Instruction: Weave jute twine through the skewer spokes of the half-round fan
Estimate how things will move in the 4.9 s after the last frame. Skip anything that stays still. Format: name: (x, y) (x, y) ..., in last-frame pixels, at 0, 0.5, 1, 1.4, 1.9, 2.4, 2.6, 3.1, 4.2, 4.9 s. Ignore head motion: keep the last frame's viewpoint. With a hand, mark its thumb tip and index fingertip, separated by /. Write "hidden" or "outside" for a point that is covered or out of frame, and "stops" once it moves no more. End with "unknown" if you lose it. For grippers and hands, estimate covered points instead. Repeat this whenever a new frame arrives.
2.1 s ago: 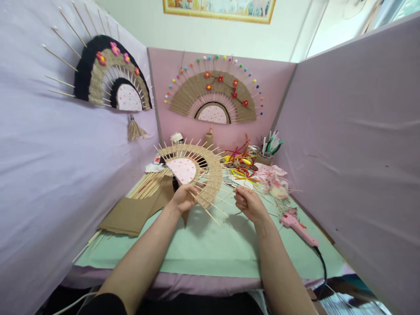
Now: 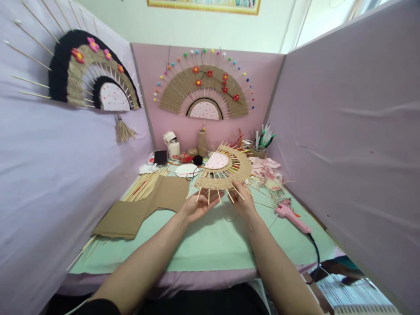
half-round jute fan with skewer spokes: (224, 167) (219, 170) (211, 172) (202, 168) (195, 166) (196, 166) (200, 168) (200, 168) (201, 167) (208, 172)
left hand: (208, 201)/(214, 185) (194, 178)/(209, 181) (197, 197)/(211, 184) (193, 192)/(204, 177) (190, 188)/(200, 174) (191, 189)/(201, 174) (192, 191)/(203, 176) (191, 192)/(202, 175) (191, 193)/(202, 176) (187, 198)/(206, 184)
right hand: (233, 179)/(237, 185) (229, 181)/(233, 186) (223, 187)/(222, 185) (228, 185)/(226, 178) (231, 184)/(230, 177) (233, 181)/(235, 177) (231, 183)/(233, 180) (234, 182)/(236, 178) (243, 178)/(247, 178) (239, 179)/(242, 178)

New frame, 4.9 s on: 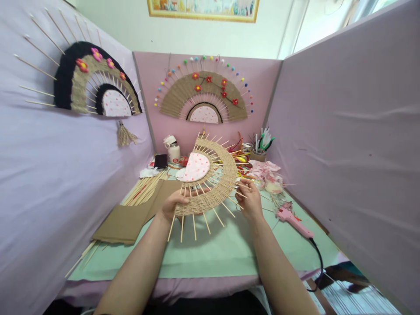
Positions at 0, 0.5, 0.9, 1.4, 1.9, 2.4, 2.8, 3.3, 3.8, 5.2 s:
half-round jute fan with skewer spokes: (208, 176) (207, 173) (205, 173) (196, 177) (202, 182) (201, 183) (198, 181) (199, 184) (205, 190) (200, 198)
left hand: (187, 203)/(206, 188) (185, 199)/(203, 190) (184, 199)/(203, 187) (173, 203)/(192, 192) (170, 209)/(192, 195) (169, 208)/(190, 195) (167, 206)/(188, 195) (166, 209)/(188, 200) (167, 214)/(194, 204) (154, 186)/(180, 198)
right hand: (238, 182)/(242, 181) (242, 181)/(246, 180) (245, 181)/(248, 180) (239, 182)/(244, 181) (236, 183)/(239, 182) (239, 182)/(243, 180) (245, 180)/(247, 180) (249, 180)/(251, 179) (242, 182)/(245, 181) (239, 185)/(237, 193)

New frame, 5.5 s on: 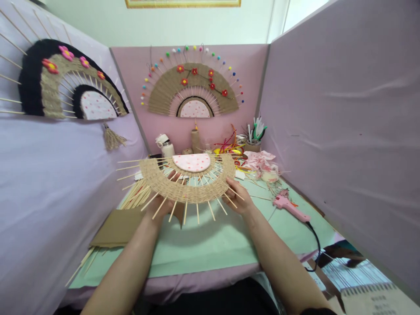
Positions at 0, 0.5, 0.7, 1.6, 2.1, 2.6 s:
half-round jute fan with skewer spokes: (190, 176) (197, 171) (197, 171) (187, 176) (185, 175) (176, 174)
left hand: (165, 181)/(172, 173) (186, 169)/(194, 165) (186, 172)/(199, 166) (183, 175)/(197, 171) (177, 175)/(192, 171) (168, 174)/(185, 169)
right hand: (227, 178)/(229, 186) (225, 179)/(228, 187) (222, 181)/(224, 187) (222, 182)/(221, 178) (223, 181)/(222, 180) (219, 190)/(220, 190)

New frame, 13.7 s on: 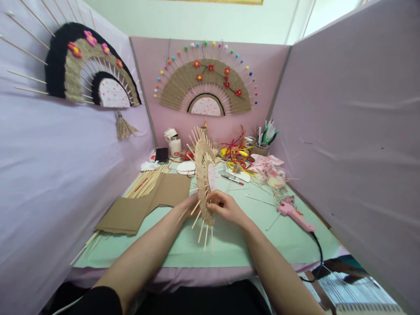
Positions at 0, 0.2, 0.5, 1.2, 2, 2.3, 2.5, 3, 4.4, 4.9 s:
half-round jute fan with skewer spokes: (205, 177) (207, 177) (217, 167) (206, 174) (195, 176) (196, 177) (196, 176) (197, 177) (195, 175) (196, 184)
right hand: (207, 205)/(207, 203) (208, 204)/(207, 197) (214, 197)/(212, 192) (214, 195)/(211, 190) (213, 200)/(212, 204) (218, 197)/(220, 202) (219, 198)/(218, 201) (221, 194)/(220, 195) unknown

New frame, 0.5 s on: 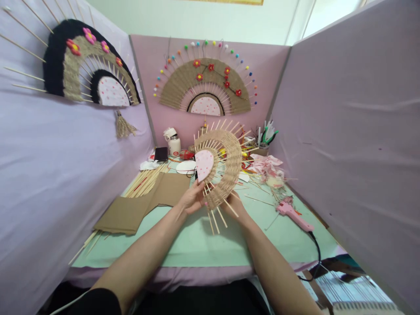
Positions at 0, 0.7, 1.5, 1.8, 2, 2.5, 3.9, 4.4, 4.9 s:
half-round jute fan with skewer spokes: (217, 166) (205, 174) (194, 175) (196, 176) (196, 176) (197, 177) (194, 175) (196, 184) (196, 188)
left hand: (206, 182)/(208, 177) (210, 181)/(217, 185) (211, 188)/(213, 183) (211, 189)/(213, 185) (211, 190)/(212, 185) (213, 192)/(214, 192) (212, 193)/(213, 186) (217, 200)/(216, 199) (212, 211)/(214, 213)
right hand: (214, 197)/(212, 191) (213, 195)/(211, 190) (213, 200)/(211, 203) (218, 197)/(219, 201) (219, 198)/(217, 200) (221, 193)/(219, 195) unknown

